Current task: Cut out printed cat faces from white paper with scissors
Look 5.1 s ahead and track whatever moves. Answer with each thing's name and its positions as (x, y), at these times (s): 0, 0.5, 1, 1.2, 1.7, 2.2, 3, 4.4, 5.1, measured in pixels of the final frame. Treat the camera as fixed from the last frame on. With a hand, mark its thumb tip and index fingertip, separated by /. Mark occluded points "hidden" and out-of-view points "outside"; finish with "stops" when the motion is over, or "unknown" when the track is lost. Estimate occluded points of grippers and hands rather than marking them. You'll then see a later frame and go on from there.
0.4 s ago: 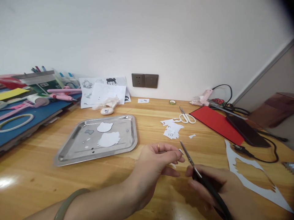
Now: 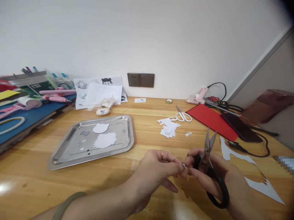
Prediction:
black-handled scissors: (206, 159) (203, 165) (203, 166) (203, 164) (201, 165) (202, 161) (207, 159) (205, 164) (201, 164)
tiny printed paper cutout: (184, 166) (185, 174) (187, 175) (188, 176) (187, 177) (184, 163) (184, 164) (187, 175) (186, 176)
left hand: (185, 170)/(186, 173) (185, 178)/(187, 181) (186, 176)/(188, 180) (188, 180)/(190, 182) (188, 181)/(189, 184) (185, 167)/(186, 170) (174, 172)/(181, 165) (184, 180)/(186, 181) (186, 177)/(184, 178)
right hand: (189, 168)/(188, 156) (186, 170)/(187, 163) (188, 172)/(187, 163) (188, 171)/(187, 163) (189, 172)/(187, 164) (188, 170)/(184, 160) (189, 172)/(189, 160) (189, 173)/(188, 160) (188, 171)/(186, 161)

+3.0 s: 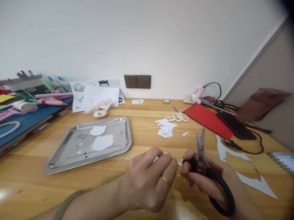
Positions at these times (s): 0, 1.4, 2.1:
black-handled scissors: (202, 158) (199, 162) (196, 163)
tiny printed paper cutout: (180, 163) (182, 174) (181, 175)
left hand: (169, 171)/(176, 164) (180, 179)/(181, 180) (181, 176)/(179, 177)

